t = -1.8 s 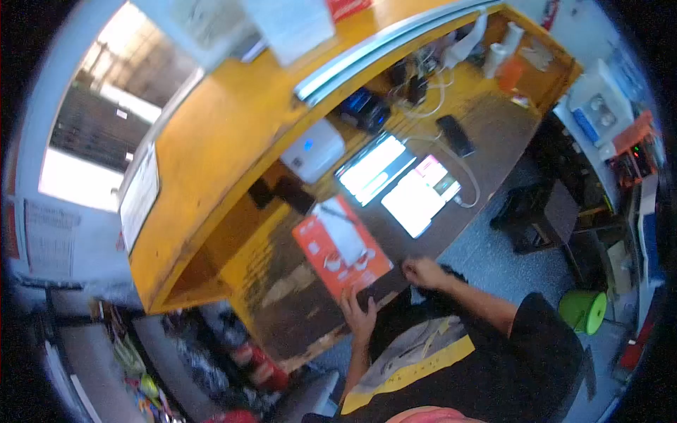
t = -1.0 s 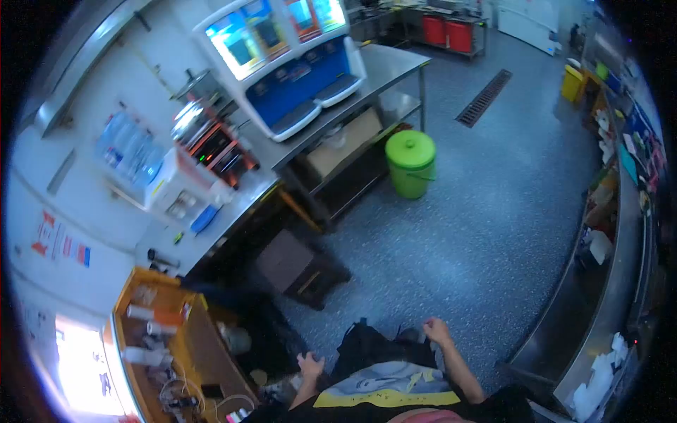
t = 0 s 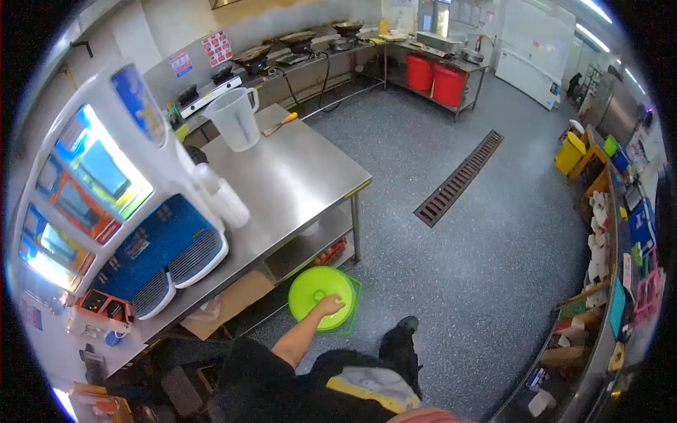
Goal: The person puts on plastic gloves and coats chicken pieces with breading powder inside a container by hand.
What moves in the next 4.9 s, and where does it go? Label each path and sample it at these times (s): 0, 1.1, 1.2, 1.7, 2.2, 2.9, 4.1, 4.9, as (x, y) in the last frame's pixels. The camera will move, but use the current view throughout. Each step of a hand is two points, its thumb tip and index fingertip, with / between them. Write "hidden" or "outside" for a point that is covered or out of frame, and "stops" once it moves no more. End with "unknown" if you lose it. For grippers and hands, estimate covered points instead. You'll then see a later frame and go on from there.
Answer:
left hand: (343, 306)/(338, 301) (412, 140)/(407, 144) (412, 132)/(407, 135) (442, 122)/(442, 125) (498, 89)/(496, 91) (523, 84)/(521, 85) (483, 48)/(482, 49) (451, 33)/(450, 34)
right hand: (408, 397)/(406, 401) (477, 213)/(478, 216) (478, 209)/(480, 211) (472, 116)/(472, 119) (484, 94)/(484, 97) (515, 83)/(515, 85) (499, 73)/(499, 74) (434, 39)/(433, 40)

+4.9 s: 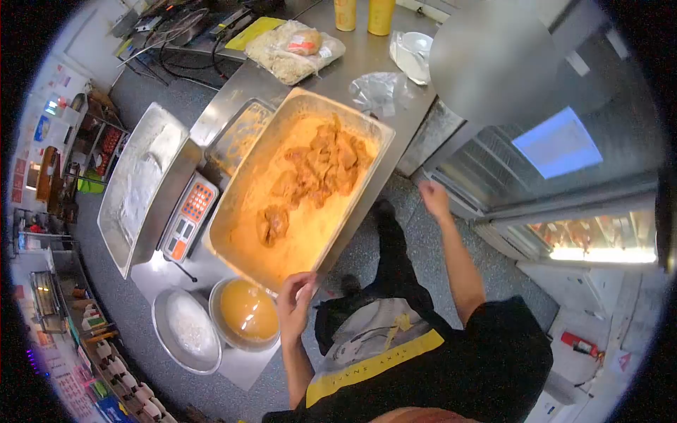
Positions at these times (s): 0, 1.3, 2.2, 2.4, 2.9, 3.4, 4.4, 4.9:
clear plastic glove: (381, 92) (383, 82) (383, 61) (369, 63) (353, 58) (354, 70) (348, 84) (359, 60)
left hand: (314, 283)/(314, 275) (371, 64)/(376, 67) (375, 52)/(376, 46) (396, 59)/(399, 53) (386, 58)/(378, 53) (372, 52)/(358, 50) (350, 77)/(346, 67) (381, 68)/(380, 65)
right hand: (422, 185)/(422, 184) (397, 67)/(395, 69) (412, 40)/(407, 39) (388, 51)/(380, 45) (381, 46)/(368, 44) (372, 46)/(355, 52) (341, 81)/(331, 79) (372, 40)/(347, 43)

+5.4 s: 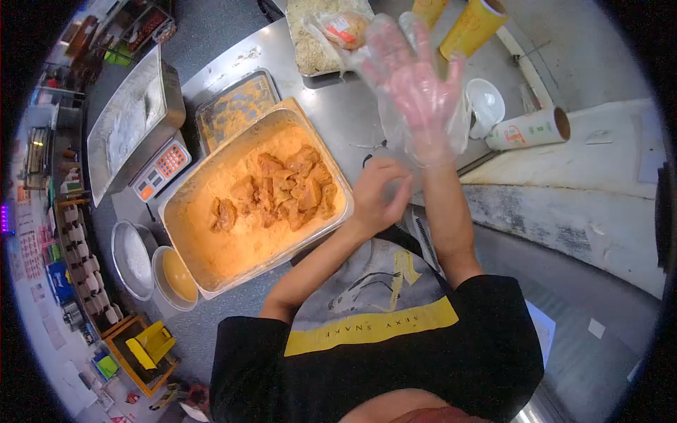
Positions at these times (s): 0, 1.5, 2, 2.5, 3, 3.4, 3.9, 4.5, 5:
clear plastic glove: (417, 90) (391, 148) (349, 180) (219, 266) (207, 270) hidden hidden hidden hidden
clear plastic glove: (354, 125) (319, 49) (257, 125) (170, 225) (165, 233) hidden hidden hidden hidden
pile of chicken pieces: (281, 190) (281, 190) (281, 190) (281, 190) (281, 190) (281, 190) (276, 204) (266, 215) (244, 199)
left hand: (407, 178)/(409, 172) (278, 39)/(321, 12) (274, 122)/(270, 76) (180, 201)/(180, 178) (182, 213)/(160, 195) (212, 208)/(207, 207) (241, 211)/(240, 198) (226, 212)/(245, 212) (224, 211)/(229, 199)
right hand: (465, 53)/(410, 19) (341, 117)/(344, 112) (310, 158)/(312, 157) (196, 265)/(193, 255) (190, 265)/(190, 263) (276, 138)/(288, 140) (246, 168)/(260, 160) (262, 171)/(276, 175) (260, 151)/(273, 151)

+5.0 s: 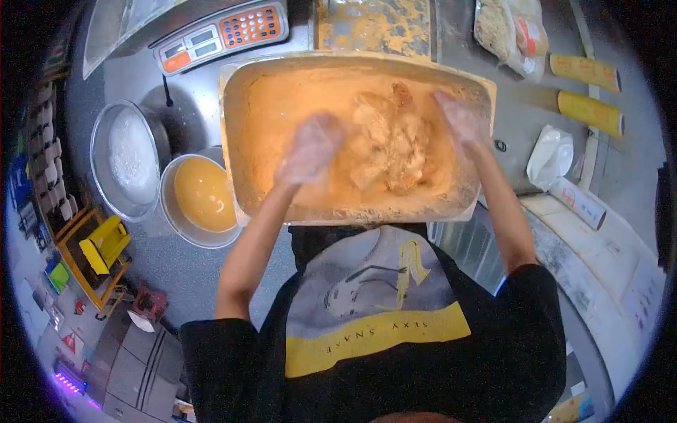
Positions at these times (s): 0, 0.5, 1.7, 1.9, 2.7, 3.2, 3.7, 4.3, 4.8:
pile of chicken pieces: (389, 143) (394, 153) (365, 126) (359, 150) (367, 148) (360, 153) (362, 155) (355, 123) (363, 140)
left hand: (353, 145)/(354, 126) (363, 125)/(357, 118) (328, 94)/(330, 93) (315, 111)/(303, 106) (323, 120)/(308, 101) (331, 117)/(339, 102) (326, 140)/(324, 132) (402, 166)/(393, 155) (316, 117)/(292, 121)
right hand: (429, 96)/(424, 97) (434, 127)/(430, 115) (396, 87)/(382, 87) (413, 120)/(404, 113) (425, 110)/(411, 98) (375, 124)/(365, 116) (387, 128)/(387, 118) (396, 121)/(398, 90) (416, 91)/(414, 78)

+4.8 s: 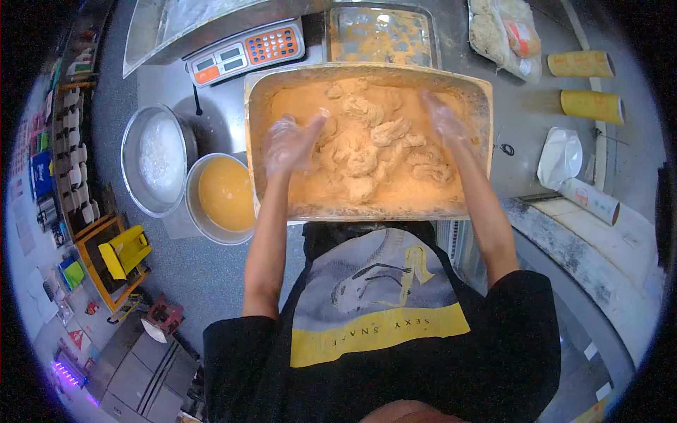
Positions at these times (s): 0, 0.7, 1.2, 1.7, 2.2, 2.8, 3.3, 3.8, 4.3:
pile of chicken pieces: (372, 140) (380, 162) (373, 128) (368, 142) (368, 166) (378, 139) (375, 123) (371, 134) (372, 143)
left hand: (329, 118)/(309, 125) (347, 159)/(348, 151) (351, 132)/(353, 118) (358, 102)/(344, 109) (343, 158)/(347, 145) (331, 151)/(324, 139) (353, 161)/(345, 147) (358, 114)/(357, 108) (333, 123)/(322, 115)
right hand: (418, 95)/(417, 86) (421, 149)/(414, 140) (412, 130)/(407, 111) (375, 101)/(379, 98) (403, 147)/(399, 142) (432, 131)/(428, 117) (392, 157)/(397, 138) (385, 98)/(385, 97) (406, 110)/(404, 104)

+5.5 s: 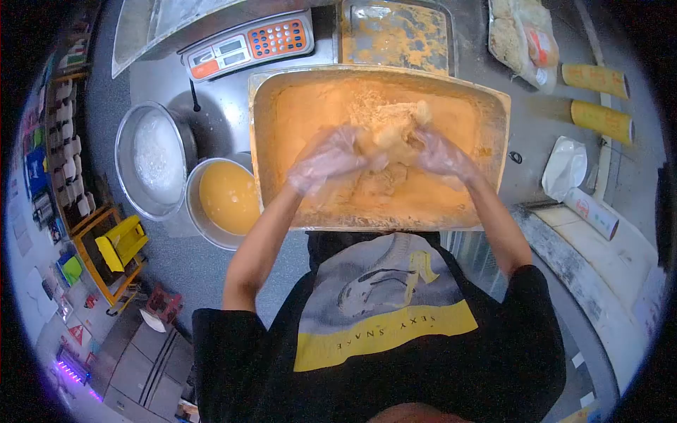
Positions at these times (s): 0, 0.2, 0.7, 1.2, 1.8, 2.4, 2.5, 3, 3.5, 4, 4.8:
pile of chicken pieces: (389, 137) (385, 158) (379, 172) (393, 175) (371, 183) (375, 154) (373, 154) (378, 183) (373, 139) (374, 147) (379, 166)
left hand: (379, 156)/(368, 139) (341, 143)/(336, 126) (350, 149)/(338, 144) (345, 186)/(333, 173) (340, 175)/(341, 159) (338, 139)/(332, 143) (349, 125)/(342, 127) (337, 175)/(323, 169) (349, 161)/(347, 143) (342, 154)/(337, 129) (365, 168)/(367, 161)
right hand: (405, 155)/(401, 137) (443, 133)/(434, 121) (419, 151)/(406, 136) (433, 202)/(428, 187) (398, 170)/(389, 160) (419, 122)/(417, 101) (396, 116)/(393, 101) (431, 154)/(434, 149) (399, 150)/(394, 136) (407, 119)/(404, 105) (396, 167)/(395, 147)

